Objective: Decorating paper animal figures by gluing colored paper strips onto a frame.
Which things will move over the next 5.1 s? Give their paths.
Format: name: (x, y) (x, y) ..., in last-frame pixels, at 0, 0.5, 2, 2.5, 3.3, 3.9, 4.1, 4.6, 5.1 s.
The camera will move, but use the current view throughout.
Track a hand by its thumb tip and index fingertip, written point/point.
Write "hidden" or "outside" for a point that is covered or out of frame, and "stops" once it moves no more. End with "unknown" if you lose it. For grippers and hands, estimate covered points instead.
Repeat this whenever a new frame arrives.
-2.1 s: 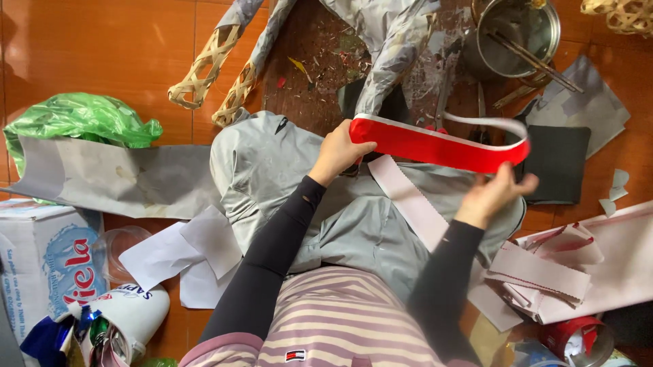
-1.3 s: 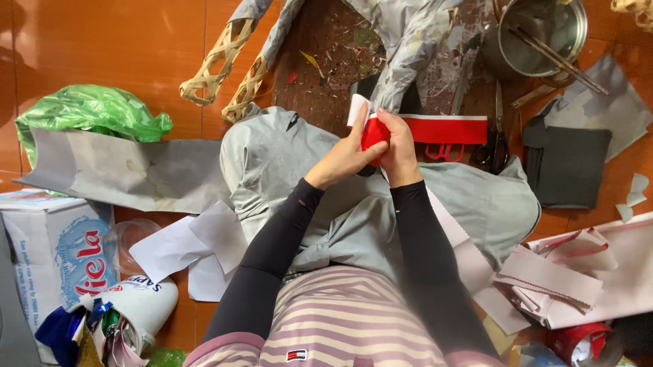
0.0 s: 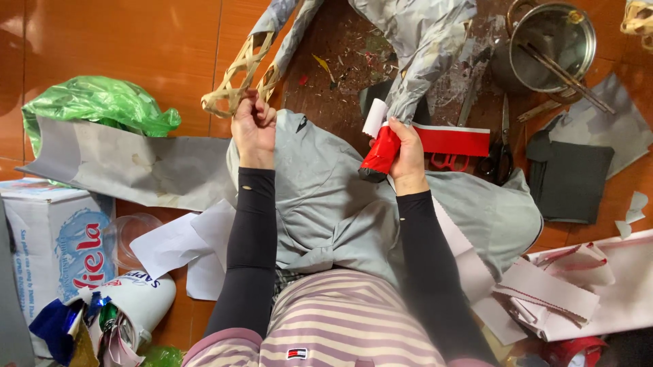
paper-covered bamboo animal figure: (413, 25) (415, 30) (415, 21) (409, 15) outside (399, 0) outside outside outside
red paper strip with white backing: (434, 140) (464, 131) (525, 140) (514, 133) outside (510, 115) (491, 112) (519, 99) (646, 47)
left hand: (254, 94)/(251, 92) (203, 145)/(199, 128) (411, 141)/(397, 104) (399, 138)/(389, 103) (444, 92)/(453, 84) (415, 120)/(400, 86) (410, 121)/(395, 83) (423, 133)/(404, 79) (426, 114)/(448, 65)
right hand: (394, 118)/(389, 120) (393, 122)/(384, 109) (415, 139)/(413, 136) (399, 106)/(398, 114) (399, 116)/(441, 98) (419, 117)/(414, 116) (424, 131)/(413, 139) (432, 68)/(410, 68) (445, 88)/(434, 73)

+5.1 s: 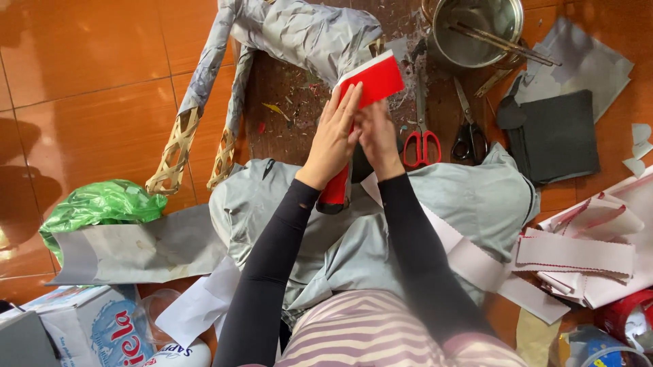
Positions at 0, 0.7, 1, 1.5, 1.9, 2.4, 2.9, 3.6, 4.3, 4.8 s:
paper-covered bamboo animal figure: (306, 36) (309, 34) (310, 34) (310, 37) (309, 42) (310, 47) (318, 54) (379, 59) outside (391, 93)
red paper strip with white backing: (367, 85) (358, 90) (356, 96) (350, 101) (352, 106) (406, 98) stops
black paper sheet: (360, 163) (360, 163) (360, 163) (360, 163) (360, 163) (360, 163) (360, 163) (345, 156) (350, 173) (347, 222)
left hand: (363, 131)/(358, 86) (356, 132)/(330, 102) (358, 133)/(345, 102) (359, 135)/(346, 103) (360, 156)/(344, 127) (301, 172)/(291, 152) (194, 154)/(168, 136) (255, 104)/(236, 82) (290, 145)/(279, 149) (342, 175)/(347, 179)
right hand: (375, 101)/(364, 90) (396, 73)/(396, 74) (388, 71)/(385, 71) (379, 72)/(385, 53) (374, 70)/(376, 62) (381, 83)/(410, 55) (377, 159)/(372, 134) (348, 182)/(355, 166) (391, 170)/(395, 168) (399, 194)/(390, 180)

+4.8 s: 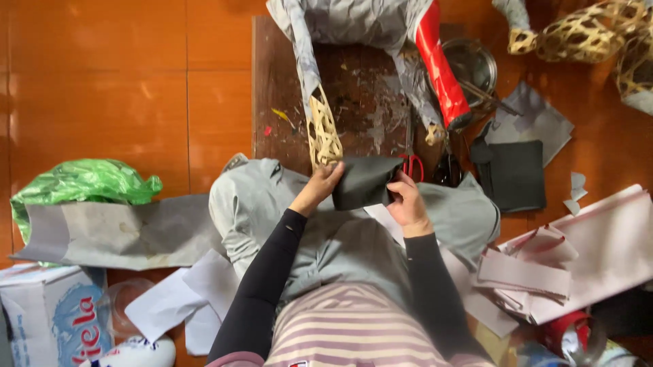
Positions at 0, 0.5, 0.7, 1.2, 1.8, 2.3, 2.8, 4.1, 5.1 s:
paper-covered bamboo animal figure: (352, 20) (352, 20) (352, 20) (352, 20) (352, 20) (352, 20) (387, 83) (374, 73) (371, 72)
black paper sheet: (365, 181) (351, 184) (360, 176) (323, 197) (317, 201) (307, 186) (308, 163) (316, 169) (309, 167)
left hand: (342, 166)/(344, 172) (331, 192)/(333, 184) (322, 196)/(309, 179) (304, 193)/(314, 190) (290, 192)/(301, 185) (276, 180)/(297, 169) (312, 185)/(305, 176) (317, 147)/(296, 121) (317, 141)/(312, 142)
right hand: (393, 184)/(386, 171) (379, 189)/(379, 188) (385, 185)/(387, 177) (352, 176)/(346, 173) (342, 190)/(339, 175) (342, 203)/(326, 193) (325, 159)/(327, 158) (339, 147)/(330, 149) (322, 158)/(322, 146)

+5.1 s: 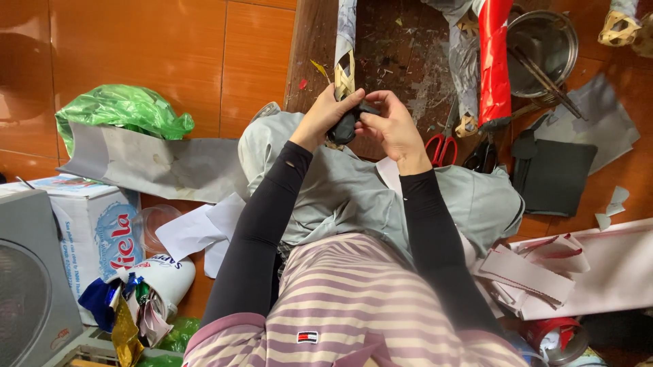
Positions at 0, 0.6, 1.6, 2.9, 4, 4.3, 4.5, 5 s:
paper-covered bamboo animal figure: (449, 12) (464, 25) outside outside outside outside outside outside
black paper sheet: (347, 122) (348, 124) (369, 134) (349, 140) (341, 144) stops
red paper strip with white backing: hidden hidden (479, 127) (519, 154) (414, 145) (424, 138) stops
left hand: (361, 90)/(355, 89) (363, 96)/(356, 84) (352, 107)/(353, 85) (349, 95)/(356, 97) (326, 110)/(331, 113) (320, 114)/(328, 121) (321, 117)/(326, 123) (341, 116)/(336, 101)
right hand: (363, 113)/(366, 98) (363, 106)/(358, 88) (502, 130)/(498, 126) (531, 84)/(522, 61) (365, 156)/(363, 176) (373, 118)/(370, 115) (368, 119)/(368, 127) (366, 120)/(365, 117)

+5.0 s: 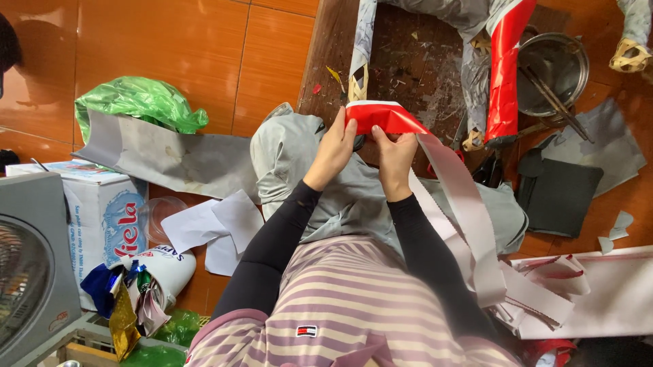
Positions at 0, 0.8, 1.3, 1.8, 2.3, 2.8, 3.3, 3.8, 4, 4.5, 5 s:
paper-covered bamboo animal figure: (434, 10) (429, 2) outside outside outside outside outside outside outside outside outside
red paper strip with white backing: (428, 145) (431, 117) (440, 163) (420, 149) (420, 27) (412, 83) (370, 62) (326, 47) (311, 43) (397, 77) (389, 98)
left hand: (349, 121)/(345, 106) (365, 126)/(356, 122) (373, 131)/(358, 105) (361, 118)/(326, 79) (420, 98)/(442, 49) (363, 112)/(343, 95) (364, 117)/(344, 88) (341, 79)/(290, 41) (303, 31)/outside (431, 91)/(457, 65) (358, 100)/(339, 84)
right hand: (375, 125)/(374, 122) (456, 129)/(440, 143) (356, 95)/(350, 118) (356, 100)/(348, 101) (365, 109)/(381, 91) (369, 109)/(365, 110) (347, 84)/(342, 94) (354, 80)/(342, 83) (351, 83)/(343, 96) (365, 88)/(363, 78) (367, 98)/(365, 105)

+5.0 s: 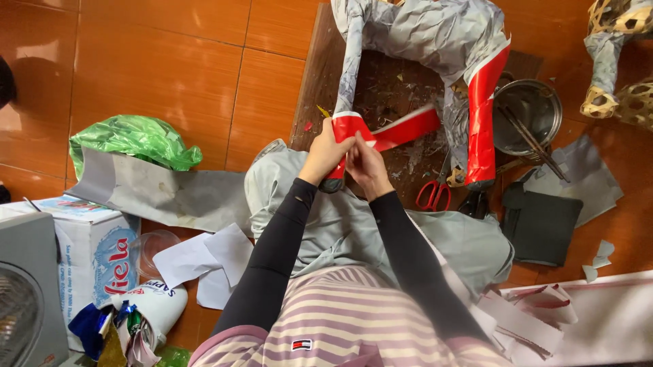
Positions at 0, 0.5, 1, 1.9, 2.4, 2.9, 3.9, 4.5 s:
paper-covered bamboo animal figure: (418, 31) (427, 30) (427, 31) (421, 33) (421, 37) (425, 36) (430, 26) (452, 28)
red paper strip with white backing: (383, 135) (342, 127) (328, 68) (387, 113) (349, 126) (334, 38) (345, 98) (361, 83)
left hand: (354, 137)/(335, 122) (362, 140)/(336, 109) (335, 69)/(313, 25) (357, 125)/(344, 111) (363, 147)/(335, 99) (345, 50)/(324, 5) (360, 116)/(336, 70) (351, 61)/(327, 19)
right hand: (362, 134)/(360, 140) (343, 103)/(333, 116) (337, 116)/(360, 90) (409, 127)/(398, 131) (344, 97)/(342, 105) (343, 102)/(357, 83) (346, 67)/(340, 73) (388, 85)/(395, 66)

